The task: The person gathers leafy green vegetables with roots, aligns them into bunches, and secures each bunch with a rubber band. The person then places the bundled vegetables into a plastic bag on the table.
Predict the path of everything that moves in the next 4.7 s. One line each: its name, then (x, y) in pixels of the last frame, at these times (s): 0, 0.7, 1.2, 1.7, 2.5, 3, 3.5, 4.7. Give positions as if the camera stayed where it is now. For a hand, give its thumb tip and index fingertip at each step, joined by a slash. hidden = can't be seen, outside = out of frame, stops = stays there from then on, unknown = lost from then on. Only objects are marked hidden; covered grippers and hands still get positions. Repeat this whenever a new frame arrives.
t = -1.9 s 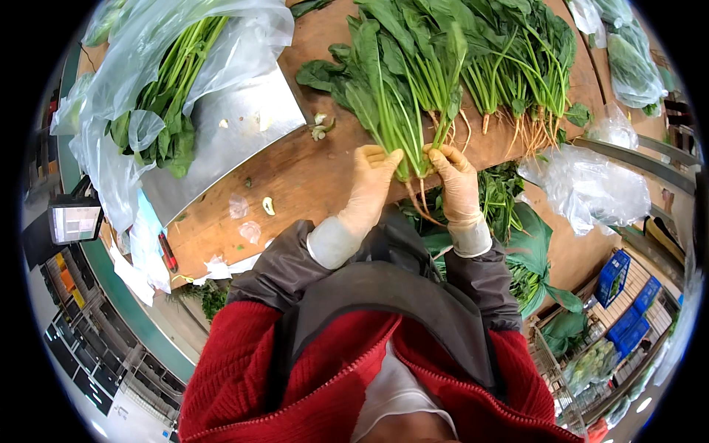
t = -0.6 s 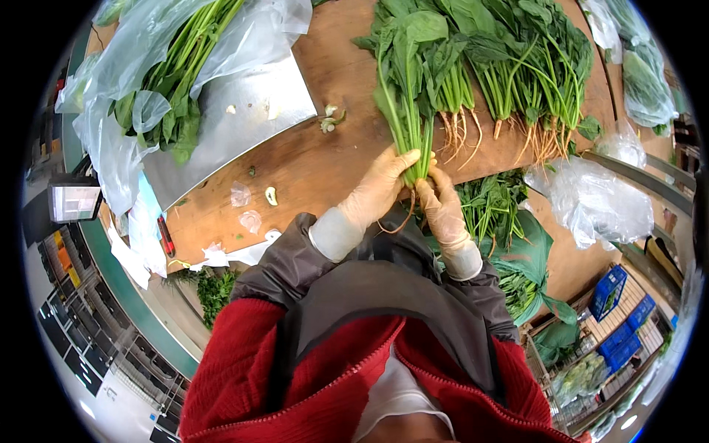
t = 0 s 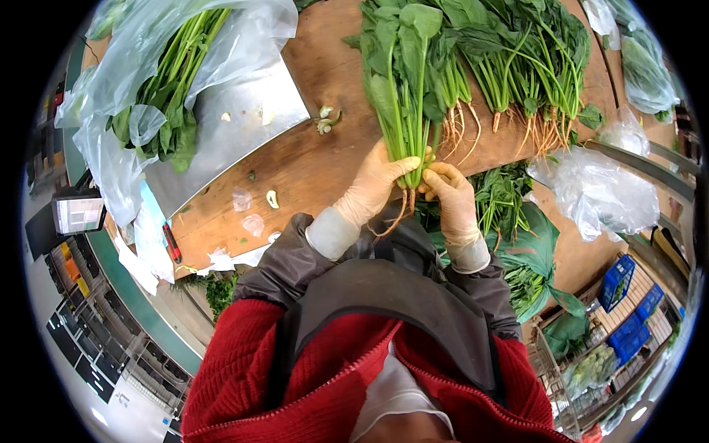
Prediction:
bunch of spinach with roots: (403, 105) (398, 109) (397, 105) (344, 80) (352, 87) (356, 98) (374, 91) (391, 117)
small cluster of spinach plants: (450, 69) (450, 69) (450, 69) (450, 69) (428, 84) (433, 82) (436, 93) (447, 112)
spinach leaf with stalk: hidden (495, 130) (463, 232) hidden hidden hidden hidden hidden
left hand: (417, 159)/(417, 138) (400, 163)/(401, 128) (404, 153)/(411, 132) (370, 139)/(395, 112) (379, 127)/(384, 109) (383, 139)/(383, 121) (421, 125)/(408, 117) (383, 146)/(410, 133)
right hand: (428, 173)/(427, 168) (422, 166)/(429, 154) (410, 180)/(414, 171) (484, 216)/(485, 219) (475, 119)/(467, 112) (459, 139)/(465, 128) (462, 178)/(465, 168) (438, 167)/(458, 145)

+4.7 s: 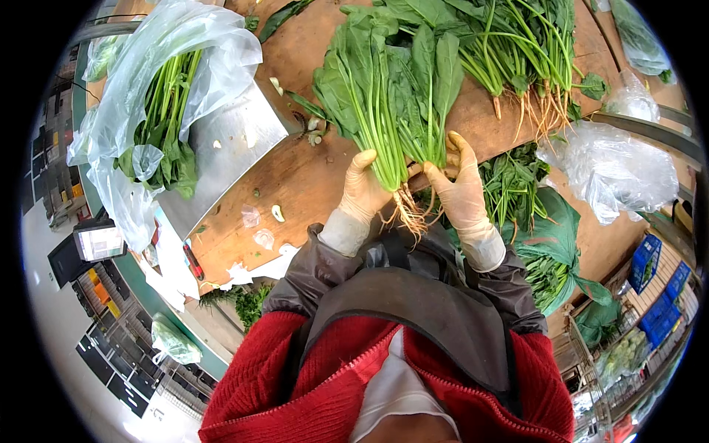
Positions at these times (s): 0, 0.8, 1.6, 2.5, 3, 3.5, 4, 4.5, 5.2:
bunch of spinach with roots: (374, 120) (373, 114) (381, 114) (387, 109) (367, 102) (355, 115) (354, 119) (361, 117) (365, 116)
left hand: (369, 151)/(397, 133) (399, 159)/(403, 143) (403, 152)/(404, 144) (412, 167)/(397, 139) (397, 148)/(371, 124) (340, 148)/(387, 135) (328, 155)/(382, 136) (349, 153)/(392, 138) (365, 161)/(392, 141)
right hand: (430, 163)/(449, 137) (407, 176)/(415, 159) (424, 154)/(429, 152) (406, 147)/(409, 141) (393, 155)/(410, 124) (421, 154)/(425, 138) (421, 142)/(424, 137) (423, 152)/(433, 129) (410, 156)/(420, 132)

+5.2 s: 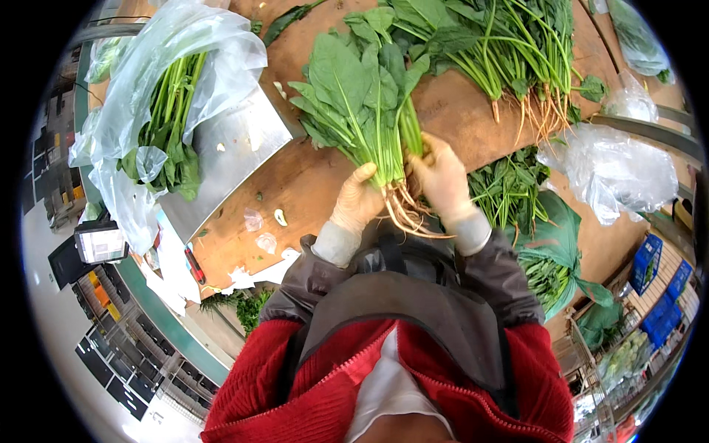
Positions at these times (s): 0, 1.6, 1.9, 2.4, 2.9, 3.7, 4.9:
bunch of spinach with roots: (369, 120) (386, 246) (429, 161) (216, 259) (198, 240) (155, 80) (136, 98)
translucent plastic bag of spinach: (166, 105) (166, 105) (166, 105) (165, 87) (169, 77) (117, 71) (122, 70)
left hand: (369, 165)/(395, 145) (281, 137)/(370, 194) (188, 140)/(255, 122) (105, 163)/(93, 159) (99, 123)/(87, 112) (62, 202)/(53, 193) (488, 113)/(485, 86)
right hand: (413, 160)/(423, 136) (399, 234)/(353, 140) (507, 80)/(387, 29) (284, 233)/(261, 136) (238, 223)/(229, 185) (138, 3)/(156, 4) (488, 120)/(483, 114)

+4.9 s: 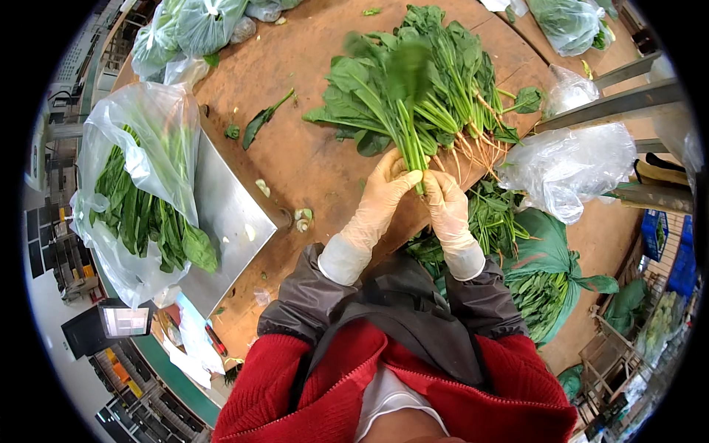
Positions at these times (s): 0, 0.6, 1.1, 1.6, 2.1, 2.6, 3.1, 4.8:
bunch of spinach with roots: (401, 122) (383, 148) (363, 153) (321, 159) (331, 171) (317, 183) (315, 189) (380, 164)
left hand: (418, 173)/(416, 148) (384, 198)/(382, 161) (372, 185)/(382, 170) (338, 192)/(350, 175) (352, 199)/(362, 182) (320, 214)/(351, 213) (329, 233)/(362, 220) (381, 216)/(383, 197)
right hand: (424, 177)/(422, 171) (403, 176)/(402, 170) (405, 226)/(405, 219) (431, 146)/(444, 122) (424, 176)/(428, 167) (420, 180)/(421, 174) (415, 181)/(417, 174) (459, 205)/(456, 193)

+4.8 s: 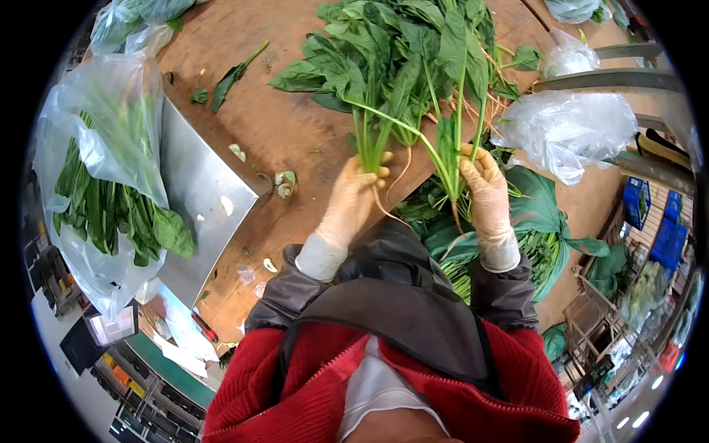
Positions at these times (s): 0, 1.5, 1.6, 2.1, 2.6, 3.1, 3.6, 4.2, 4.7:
bunch of spinach with roots: (371, 116) (389, 138) (359, 134) (301, 129) (352, 123) (338, 135) (313, 146) (330, 121) (343, 125)
left hand: (374, 175)/(374, 153) (395, 194)/(384, 165) (380, 189)/(374, 159) (341, 144)/(349, 141) (387, 161)/(397, 145) (371, 177)/(377, 154) (350, 175)/(361, 151) (364, 148)/(372, 137) (364, 159)/(375, 141)
right hand: (463, 162)/(458, 149) (418, 187)/(414, 180) (443, 193)/(440, 184) (419, 143)/(428, 130) (449, 194)/(450, 185) (381, 179)/(392, 167) (453, 185)/(448, 179) (379, 168)/(384, 147) (403, 181)/(405, 174)

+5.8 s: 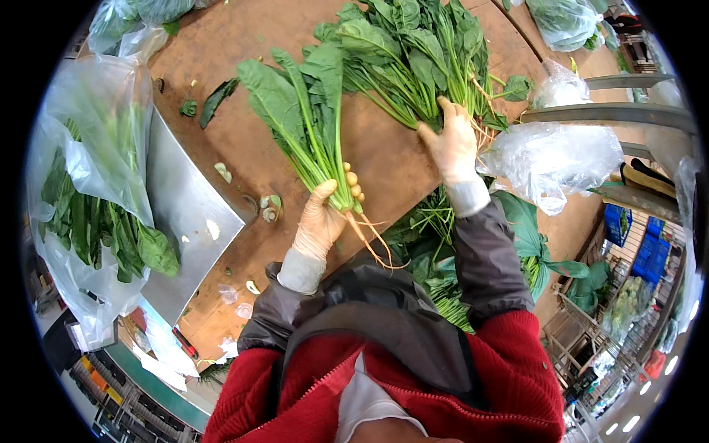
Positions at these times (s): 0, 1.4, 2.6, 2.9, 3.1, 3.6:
bunch of spinach with roots: (310, 133) (338, 146) (335, 157) (339, 164) (339, 168) (334, 163)
spinach leaf with stalk: hidden (380, 135) (305, 301) (341, 288) (304, 289) (359, 315)
left hand: (331, 183)/(347, 166) (333, 195)/(358, 176) (343, 201)/(358, 193) (349, 205)/(363, 198) (352, 215)/(375, 205) (352, 201)/(365, 194)
right hand: (429, 120)/(442, 101) (359, 200)/(371, 179) (351, 265)/(333, 257) (391, 263)/(382, 252) (362, 255)/(343, 246) (395, 295)/(383, 287)

